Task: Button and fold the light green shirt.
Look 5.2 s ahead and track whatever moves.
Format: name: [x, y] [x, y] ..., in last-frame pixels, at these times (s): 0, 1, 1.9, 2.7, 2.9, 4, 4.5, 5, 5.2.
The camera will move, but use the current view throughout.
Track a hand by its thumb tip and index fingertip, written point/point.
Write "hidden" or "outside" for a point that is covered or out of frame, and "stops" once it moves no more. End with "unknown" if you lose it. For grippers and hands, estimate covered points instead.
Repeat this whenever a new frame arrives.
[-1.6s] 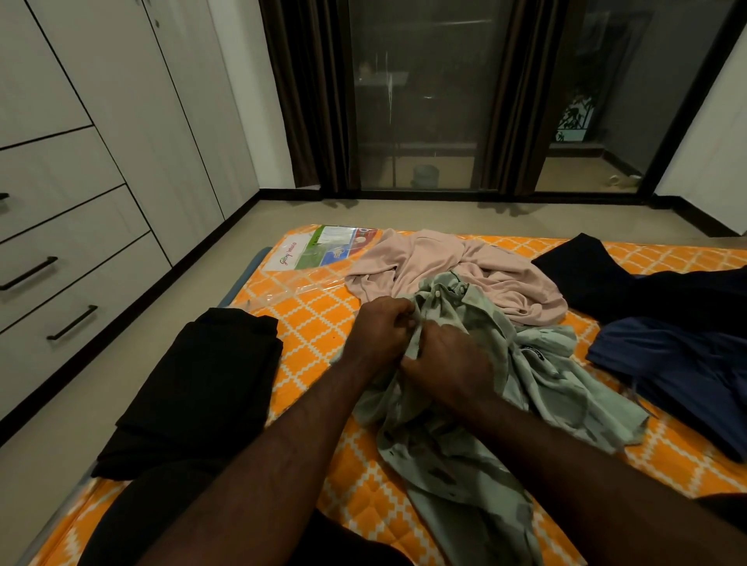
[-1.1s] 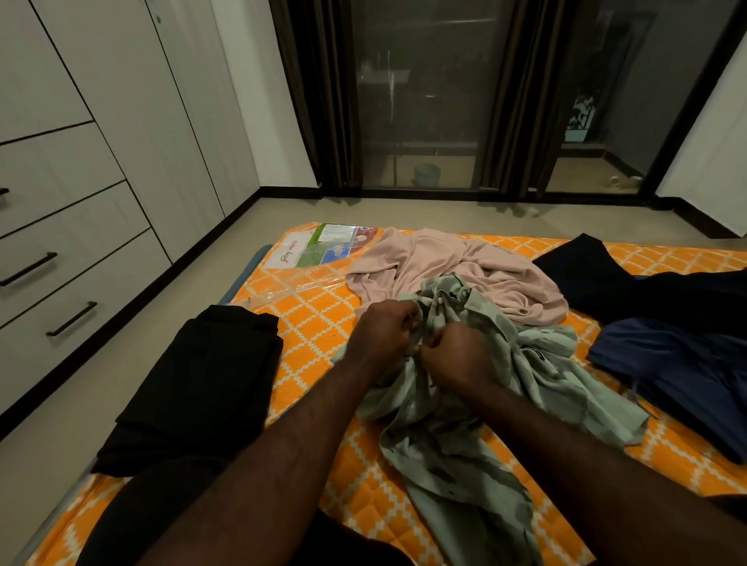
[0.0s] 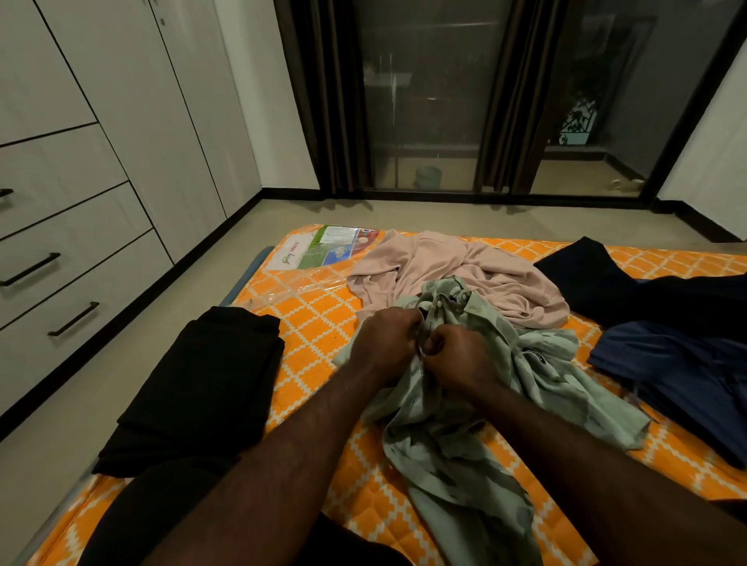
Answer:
light green shirt: [476, 405] [486, 320] [447, 353] [444, 359] [442, 358] stops
left hand: [413, 332]/[419, 336] [433, 143]/[437, 140] [442, 353]/[447, 348] [432, 341]/[433, 328] [426, 338]/[430, 326] [424, 334]/[432, 332] [427, 333]/[432, 329] stops
right hand: [428, 353]/[426, 357] [481, 129]/[499, 115] [454, 329]/[446, 334] [433, 337]/[438, 326] [435, 336]/[443, 319] [435, 339]/[453, 327] [438, 333]/[446, 319] [438, 336]/[439, 336] [436, 333]/[434, 334]

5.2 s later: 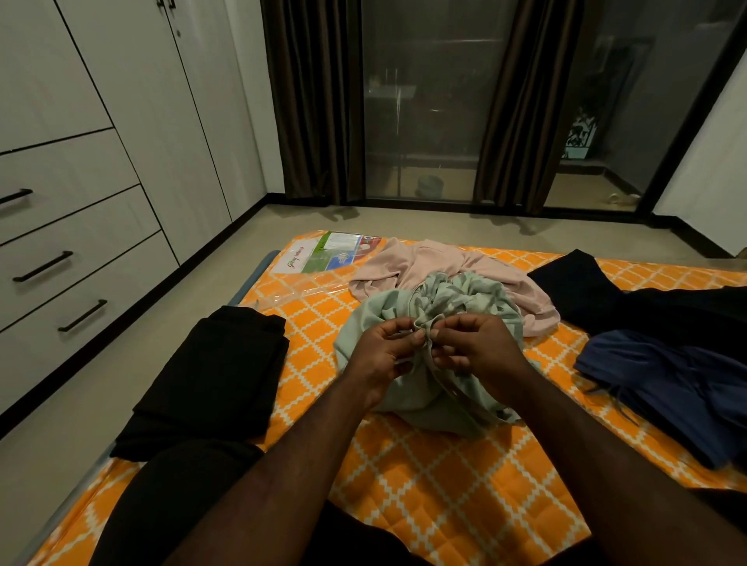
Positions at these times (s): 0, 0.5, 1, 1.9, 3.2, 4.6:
light green shirt: [433, 352] [435, 349] [435, 348] [437, 345] [440, 348] [464, 355]
left hand: [425, 336]/[424, 328] [425, 325]/[415, 330] [415, 322]/[417, 341] [404, 341]/[406, 338] [427, 319]/[437, 306] [425, 336]/[429, 335]
right hand: [432, 332]/[430, 334] [434, 335]/[431, 350] [422, 333]/[420, 347] [433, 427]/[449, 405] [440, 322]/[439, 326] [462, 343]/[455, 335]

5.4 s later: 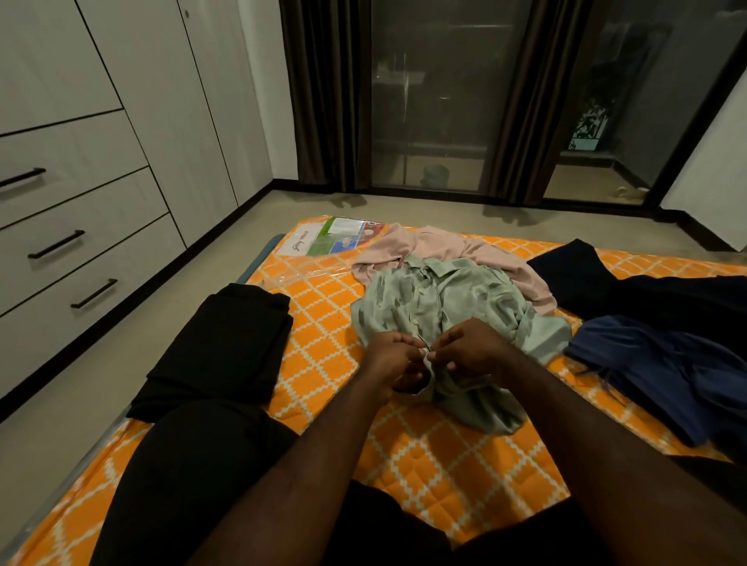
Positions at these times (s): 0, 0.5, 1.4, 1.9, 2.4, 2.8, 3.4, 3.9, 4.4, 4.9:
left hand: [421, 356]/[423, 354] [421, 365]/[423, 362] [418, 357]/[417, 354] [426, 356]/[420, 356] [421, 351]/[419, 351] [406, 345]/[411, 336] [422, 342]/[424, 332] [421, 334]/[410, 340] [411, 331]/[420, 340] [405, 327]/[409, 326]
right hand: [433, 359]/[437, 358] [441, 350]/[442, 353] [432, 351]/[439, 335] [433, 350]/[440, 334] [426, 342]/[438, 329] [416, 338]/[421, 330] [423, 340]/[436, 334] [428, 333]/[443, 324] [420, 334]/[430, 328] [436, 321]/[437, 325]

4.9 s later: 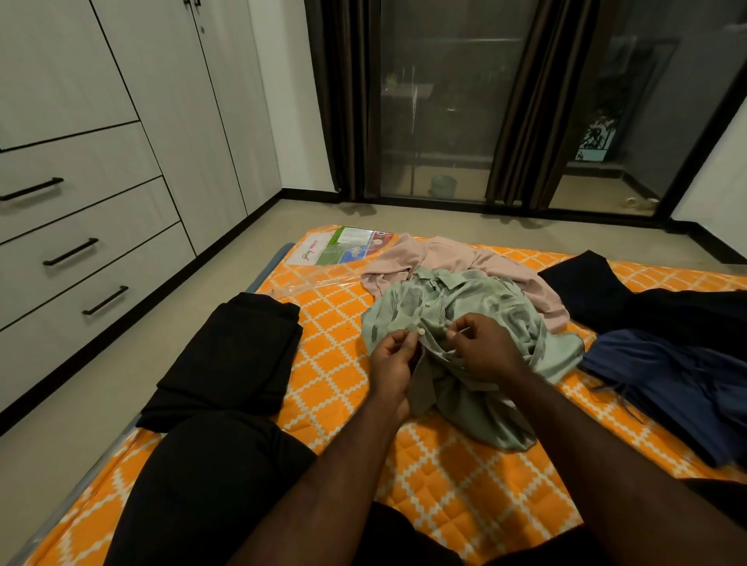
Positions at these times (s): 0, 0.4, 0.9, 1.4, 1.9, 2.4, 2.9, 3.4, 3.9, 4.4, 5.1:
left hand: [417, 339]/[421, 338] [412, 379]/[410, 375] [431, 415]/[421, 400] [416, 357]/[416, 359] [434, 347]/[425, 338] [423, 342]/[424, 333] [425, 343]/[418, 328] [426, 347]/[420, 335] [423, 348]/[421, 340] [425, 350]/[433, 315] [423, 343]/[427, 345]
right hand: [448, 333]/[450, 337] [464, 396]/[472, 381] [460, 378]/[474, 382] [428, 390]/[430, 393] [447, 347]/[451, 359] [438, 343]/[433, 349] [431, 342]/[428, 345] [435, 342]/[432, 349] [429, 345]/[425, 338] [430, 353]/[440, 347] [418, 353]/[435, 349]

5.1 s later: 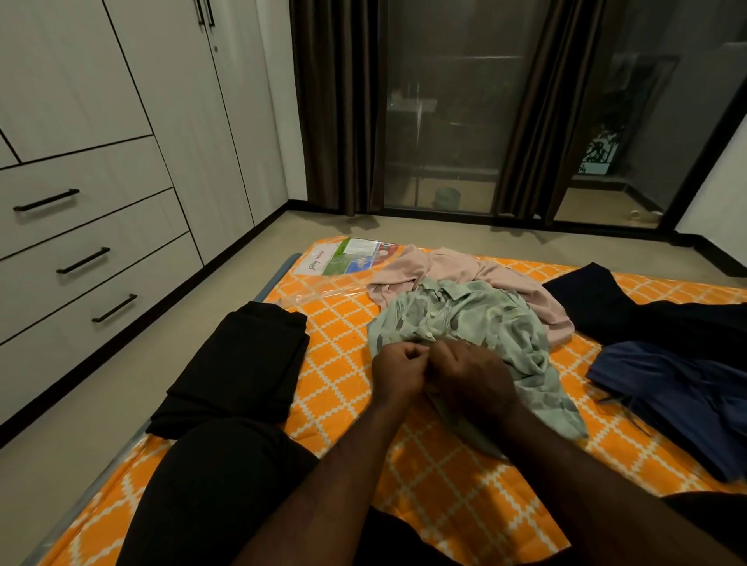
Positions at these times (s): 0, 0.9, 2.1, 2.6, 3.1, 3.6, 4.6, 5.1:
left hand: [429, 352]/[433, 354] [425, 356]/[434, 345] [443, 371]/[443, 336] [434, 372]/[428, 335] [425, 366]/[428, 340] [424, 363]/[426, 355] [442, 377]/[457, 372] [443, 347]/[438, 335]
right hand: [425, 362]/[441, 358] [437, 363]/[452, 347] [454, 339]/[454, 338] [467, 326]/[468, 327] [462, 326]/[460, 323] [461, 321]/[459, 320] [467, 342]/[468, 325] [472, 377]/[484, 377]

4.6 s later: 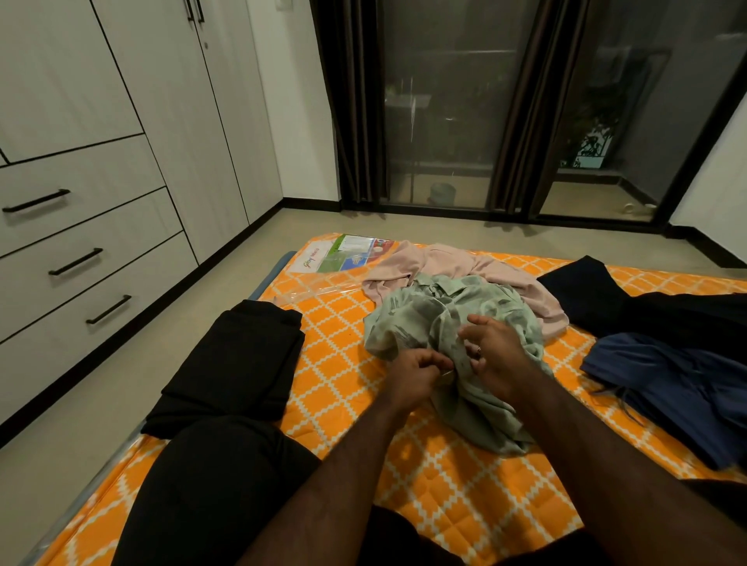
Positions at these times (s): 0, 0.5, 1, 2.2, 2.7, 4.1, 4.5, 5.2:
left hand: [437, 372]/[452, 367] [437, 342]/[432, 330] [444, 351]/[435, 342] [432, 348]/[432, 343] [433, 345]/[427, 341] [435, 345]/[438, 343] [440, 333]/[435, 343] [418, 333]/[429, 345]
right hand: [461, 337]/[463, 319] [467, 371]/[479, 371] [448, 342]/[451, 340] [445, 351]/[443, 353] [440, 348]/[439, 346] [435, 340]/[449, 329] [442, 334]/[455, 333] [429, 334]/[436, 332]

